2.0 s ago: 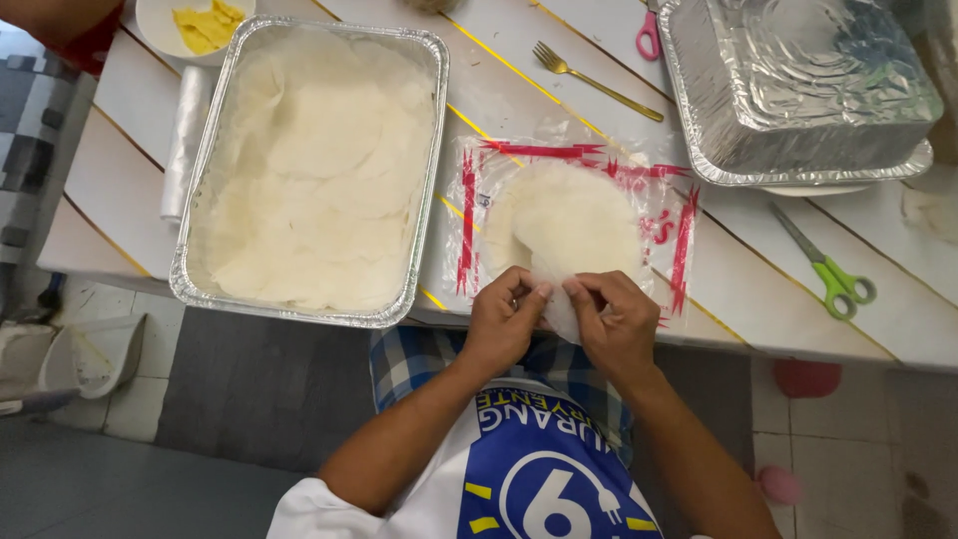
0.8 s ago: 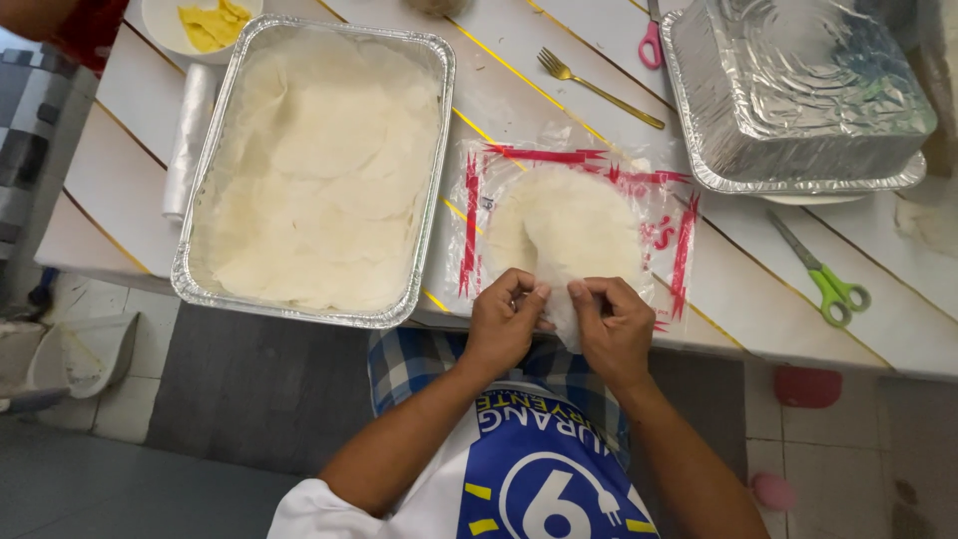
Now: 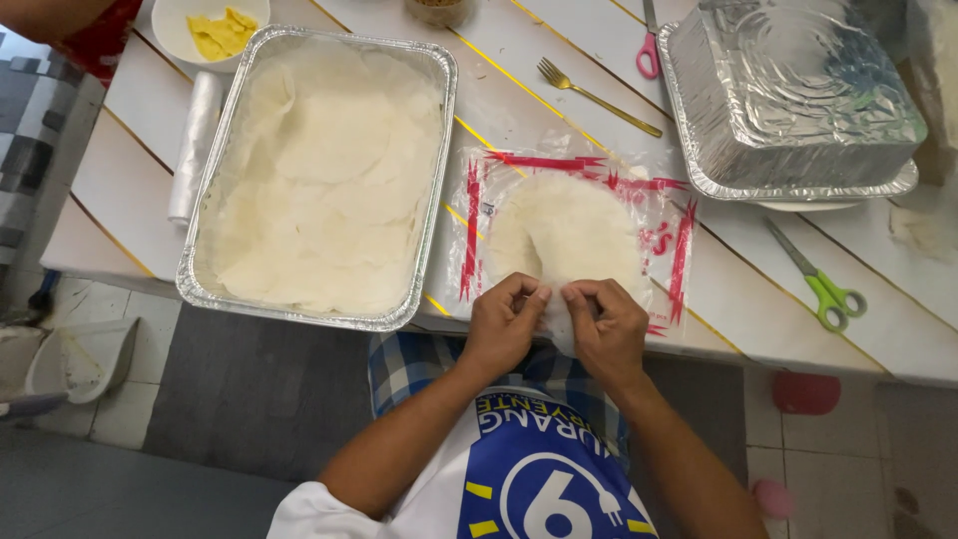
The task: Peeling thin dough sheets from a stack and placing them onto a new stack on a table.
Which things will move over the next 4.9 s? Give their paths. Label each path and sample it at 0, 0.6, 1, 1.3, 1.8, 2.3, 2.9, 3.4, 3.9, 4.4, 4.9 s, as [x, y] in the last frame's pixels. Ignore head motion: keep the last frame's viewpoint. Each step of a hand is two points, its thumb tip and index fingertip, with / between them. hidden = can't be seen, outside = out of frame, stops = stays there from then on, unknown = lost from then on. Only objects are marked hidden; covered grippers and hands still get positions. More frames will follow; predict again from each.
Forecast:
left hand: [545, 290]/[548, 295] [528, 285]/[531, 291] [520, 312]/[497, 278] [562, 325]/[568, 309] [559, 306]/[560, 302] [587, 326]/[583, 309] [605, 297]/[594, 285] [601, 267]/[596, 277] [592, 260]/[589, 271] stops
right hand: [565, 284]/[564, 291] [565, 317]/[577, 309] [574, 313]/[576, 317] [577, 321]/[579, 323] [636, 342]/[648, 326] [608, 316]/[618, 302] [600, 298]/[604, 294] [614, 270]/[608, 277] [622, 273]/[614, 282] [612, 275]/[604, 278] [616, 259]/[606, 276]

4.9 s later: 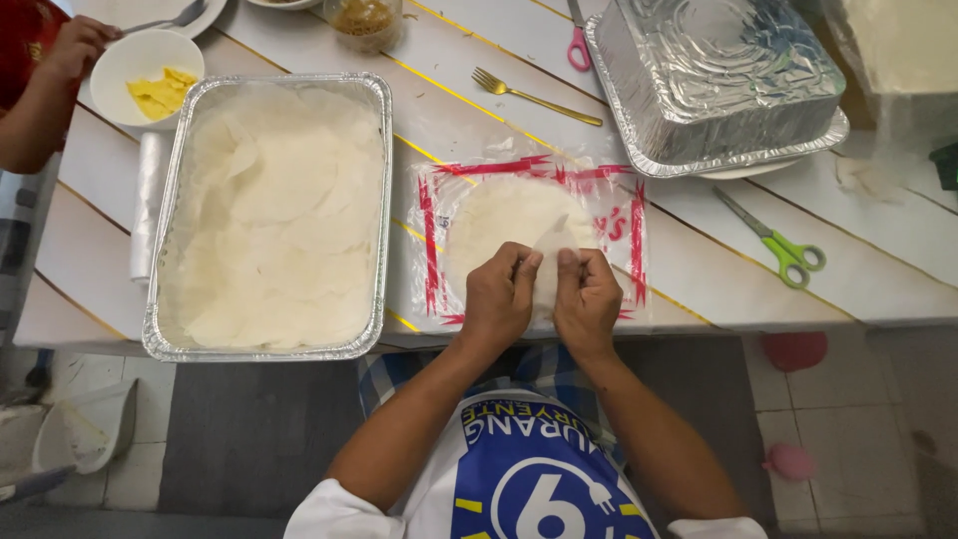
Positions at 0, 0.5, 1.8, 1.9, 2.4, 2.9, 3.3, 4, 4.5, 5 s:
right hand: [567, 251]/[562, 269] [559, 261]/[556, 274] [572, 247]/[568, 263] [573, 246]/[568, 262] [560, 242]/[558, 261] [568, 244]/[564, 262] [569, 246]/[566, 263] [575, 239]/[565, 257] [576, 234]/[567, 251] [546, 268]/[554, 269]

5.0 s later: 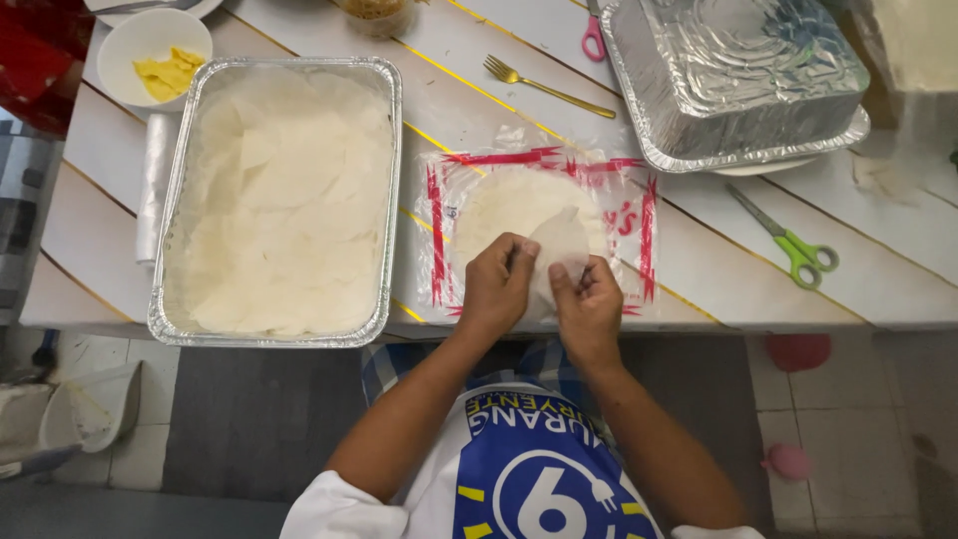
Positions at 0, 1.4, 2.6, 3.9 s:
thin round dough sheet: [552, 258] [538, 255] [532, 276] [536, 267]
left hand: [532, 245]/[535, 256] [514, 228]/[517, 242] [529, 238]/[527, 240] [516, 232]/[519, 250]
right hand: [556, 262]/[564, 264] [560, 260]/[558, 266] [547, 241]/[550, 251] [567, 231]/[562, 243]

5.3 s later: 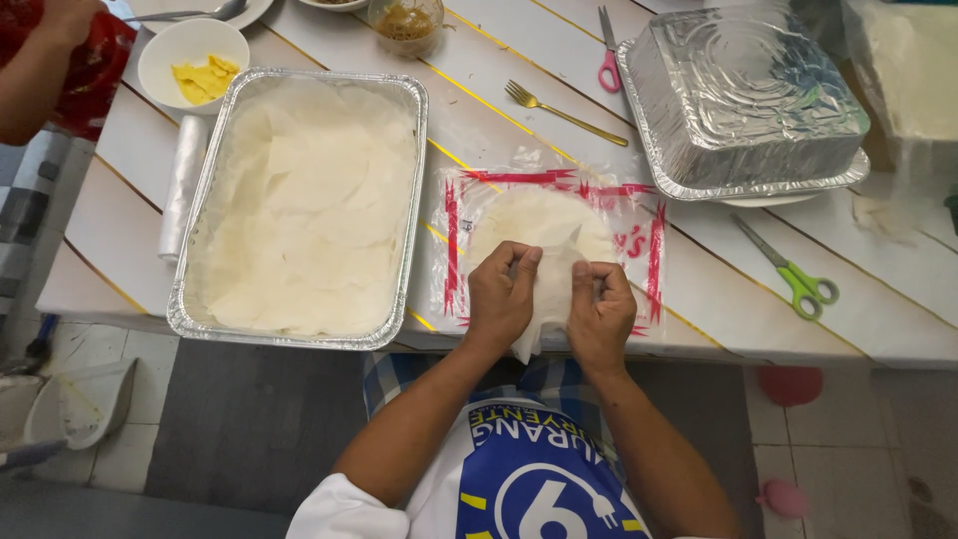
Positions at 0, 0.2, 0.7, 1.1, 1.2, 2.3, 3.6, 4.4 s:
left hand: [535, 245]/[538, 261] [536, 249]/[535, 257] [556, 263]/[549, 268] [536, 257]/[535, 274] [535, 257]/[534, 274] [539, 258]/[538, 263] [540, 258]/[537, 271] [529, 254]/[529, 265]
right hand: [584, 260]/[577, 275] [585, 257]/[578, 272] [565, 267]/[561, 278] [580, 267]/[574, 279] [580, 267]/[574, 279] [558, 266]/[555, 275] [579, 272]/[570, 281] [590, 265]/[580, 278]

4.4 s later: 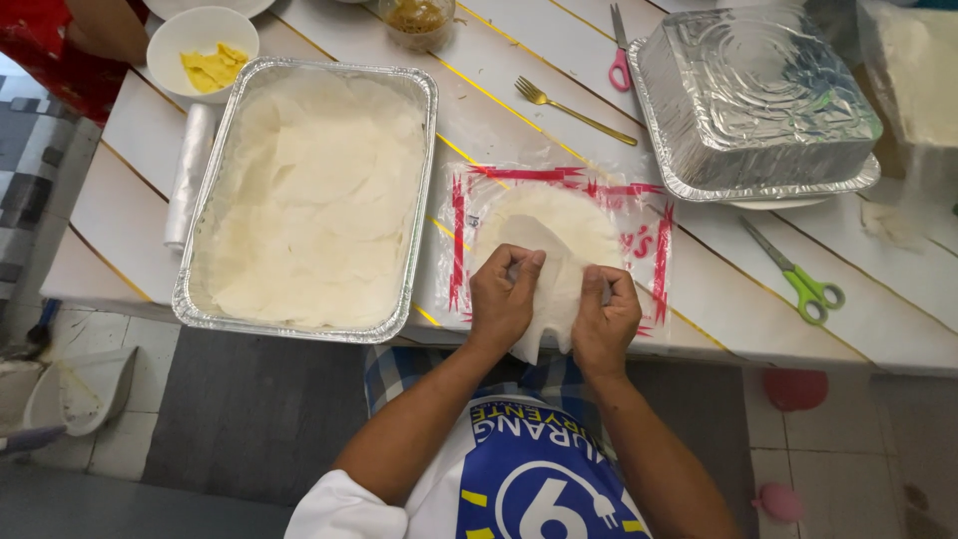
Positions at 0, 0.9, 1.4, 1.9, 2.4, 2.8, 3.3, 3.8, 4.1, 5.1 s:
left hand: [538, 251]/[537, 262] [543, 261]/[542, 269] [538, 252]/[537, 258] [543, 263]/[539, 263] [538, 250]/[544, 248] [537, 247]/[541, 250] [530, 246]/[531, 248] stops
right hand: [598, 263]/[588, 276] [571, 285]/[580, 283] [574, 281]/[580, 274] [589, 281]/[589, 279] [608, 263]/[597, 276] [606, 265]/[594, 274] [593, 260]/[585, 266] [587, 264]/[582, 255] [567, 286]/[581, 267] [602, 257]/[595, 261]

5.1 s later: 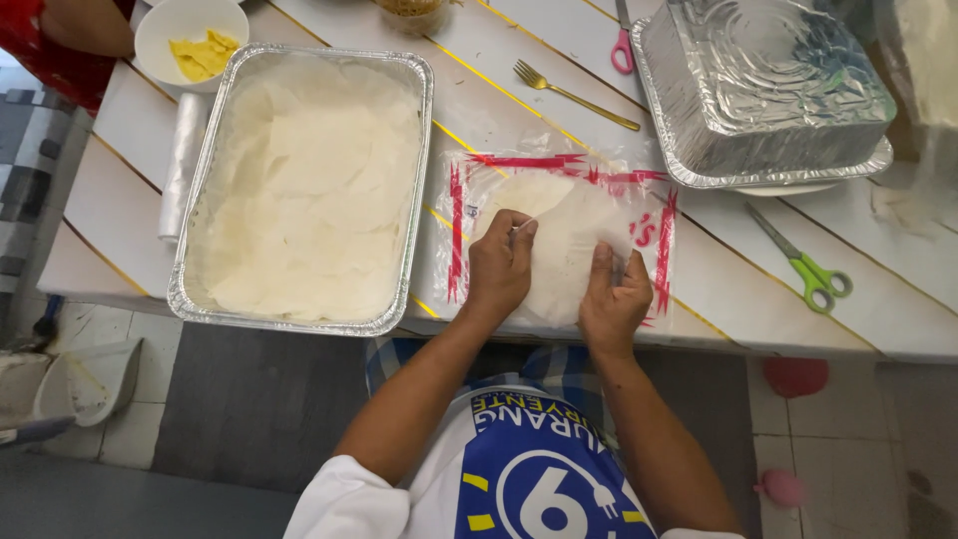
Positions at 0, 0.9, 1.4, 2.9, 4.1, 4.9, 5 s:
thin round dough sheet: [569, 252] [558, 272] [576, 270] [566, 280] [562, 271] [560, 262] [560, 263]
left hand: [527, 224]/[530, 229] [564, 233]/[552, 228] [566, 232]/[561, 251] [563, 249]/[557, 246] [538, 240]/[535, 248] [523, 236]/[522, 250] [520, 233]/[520, 249]
right hand: [605, 244]/[598, 248] [578, 259]/[574, 252] [592, 250]/[593, 259] [592, 272]/[599, 260] [598, 248]/[597, 264] [605, 248]/[603, 262] [607, 247]/[605, 263]

